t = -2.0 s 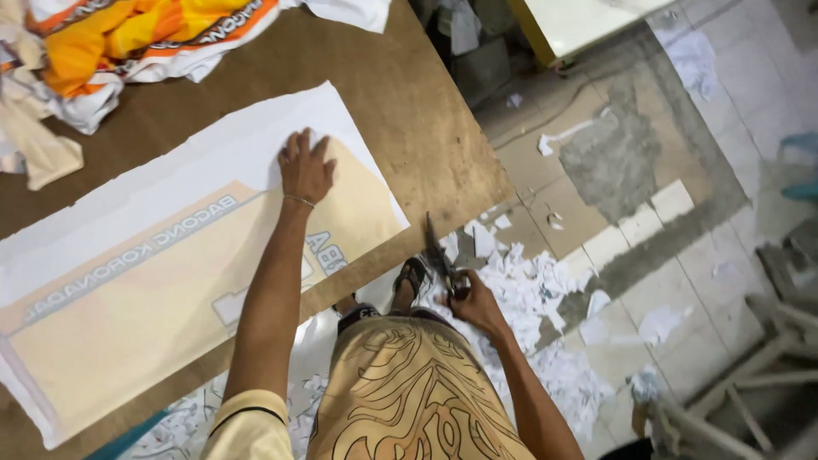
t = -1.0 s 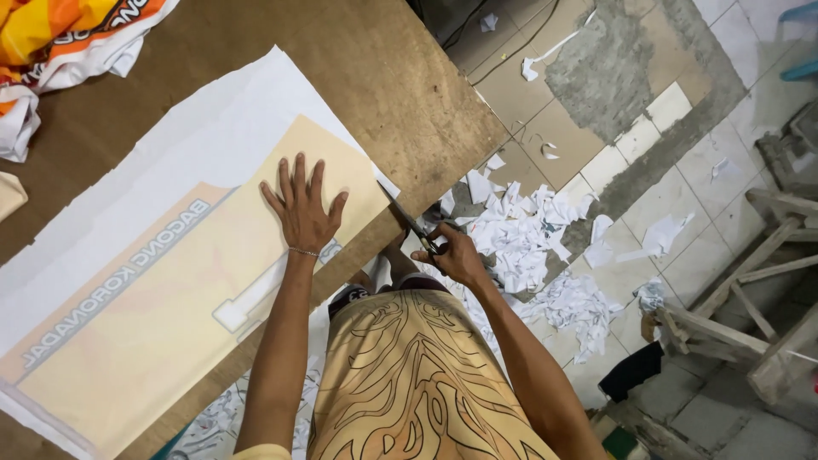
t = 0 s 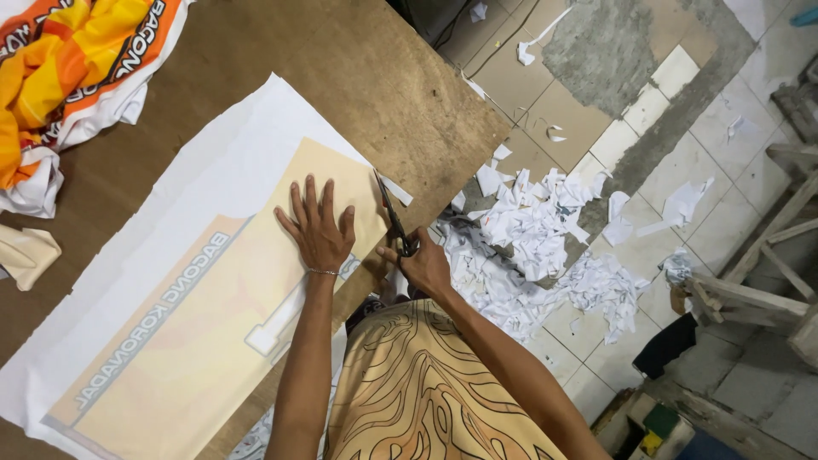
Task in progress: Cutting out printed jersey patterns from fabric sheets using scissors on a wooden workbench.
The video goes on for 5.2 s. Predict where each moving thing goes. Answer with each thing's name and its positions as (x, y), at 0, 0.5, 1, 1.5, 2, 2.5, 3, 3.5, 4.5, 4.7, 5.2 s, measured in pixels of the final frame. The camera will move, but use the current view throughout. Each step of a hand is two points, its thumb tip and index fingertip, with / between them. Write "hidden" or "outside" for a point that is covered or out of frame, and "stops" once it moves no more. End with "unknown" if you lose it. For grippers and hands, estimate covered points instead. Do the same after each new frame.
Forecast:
black-handled scissors: (395, 220) (417, 214) (400, 182) (399, 180) (375, 172) (359, 166) (352, 158) (329, 102) (295, 132) (294, 132) (284, 167)
left hand: (352, 207)/(330, 183) (363, 208)/(331, 181) (366, 208)/(331, 180) (366, 206)/(330, 178) (367, 208)/(323, 176) (366, 211)/(322, 177) (365, 213)/(324, 178) (372, 188)/(337, 176) (374, 166)/(334, 160) (375, 167)/(332, 154) (294, 243)/(278, 247)
right hand: (377, 249)/(406, 245) (422, 254)/(440, 225) (424, 207)/(421, 188) (425, 202)/(424, 188) (407, 195)/(399, 177) (392, 189)/(383, 171) (374, 182)/(371, 167) (355, 113)/(346, 89) (332, 130)/(310, 115) (333, 128)/(308, 113) (317, 171)/(302, 146)

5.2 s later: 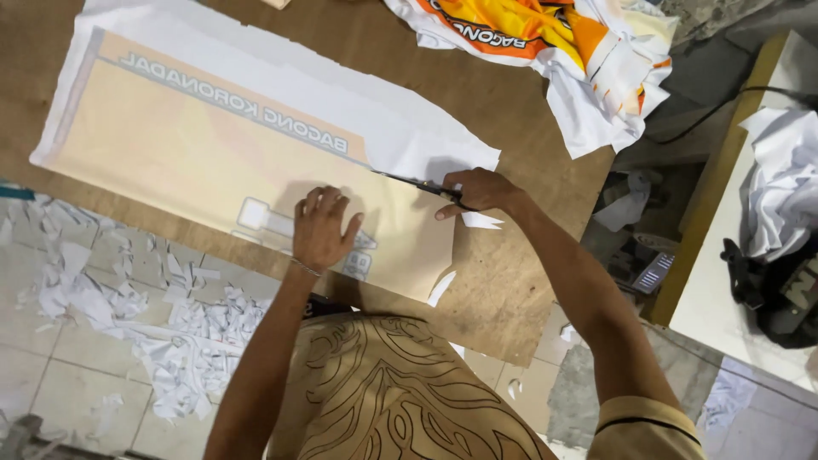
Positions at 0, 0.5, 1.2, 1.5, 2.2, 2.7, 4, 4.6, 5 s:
black-handled scissors: (428, 188) (388, 200) (378, 165) (370, 139) (355, 126) (322, 115) (207, 67) (140, 41) (102, 34)
left hand: (359, 216)/(349, 200) (334, 220)/(339, 201) (333, 226)/(340, 197) (346, 237)/(344, 202) (334, 214)/(330, 178) (136, 137)/(121, 121) (118, 134)/(109, 116) (116, 142)/(101, 116) (112, 123)/(80, 76)
right hand: (437, 221)/(449, 196) (376, 227)/(401, 225) (366, 203)/(401, 184) (376, 174)/(397, 142) (363, 159)/(379, 135) (323, 150)/(347, 128) (207, 103)/(235, 77) (137, 80)/(177, 58) (95, 76)/(141, 50)

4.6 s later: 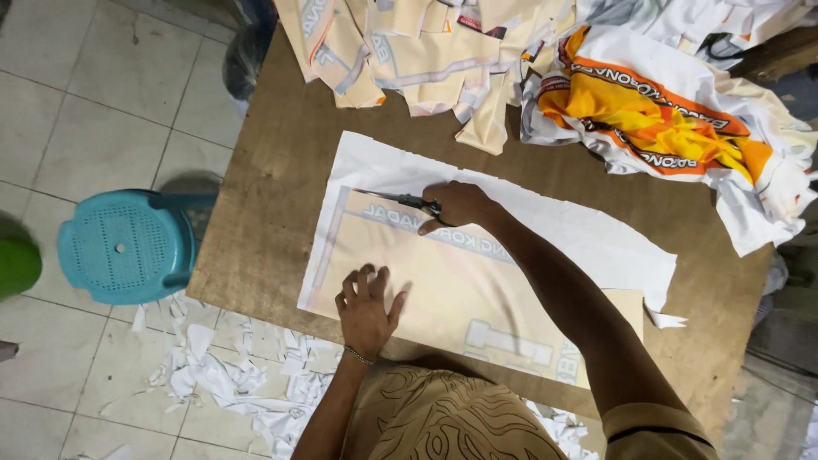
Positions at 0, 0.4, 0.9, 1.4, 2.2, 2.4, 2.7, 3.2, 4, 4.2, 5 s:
black-handled scissors: (406, 201) (379, 199) (392, 291) (329, 379) (281, 339) (285, 319) (293, 302) (303, 259) (332, 273) (452, 324) outside
long white fabric offcut: hidden (516, 202) (516, 202) (516, 202) (516, 202) (516, 202) (516, 202) (516, 202) (521, 205) (517, 197) (650, 440)
left hand: (403, 293)/(384, 270) (397, 277)/(377, 242) (316, 290)/(302, 281) (300, 299)/(288, 267) (287, 310)/(284, 273) (285, 312)/(283, 277) (286, 313)/(281, 281) (283, 317)/(274, 289) (282, 359)/(281, 357) (333, 279)/(338, 263) outside
right hand: (416, 238)/(425, 206) (385, 238)/(397, 203) (396, 331)/(402, 301) (310, 407)/(328, 395) (258, 356)/(268, 367) (266, 335)/(272, 349) (274, 318)/(283, 331) (293, 269)/(295, 285) (313, 287)/(332, 288) (433, 334)/(427, 335) outside

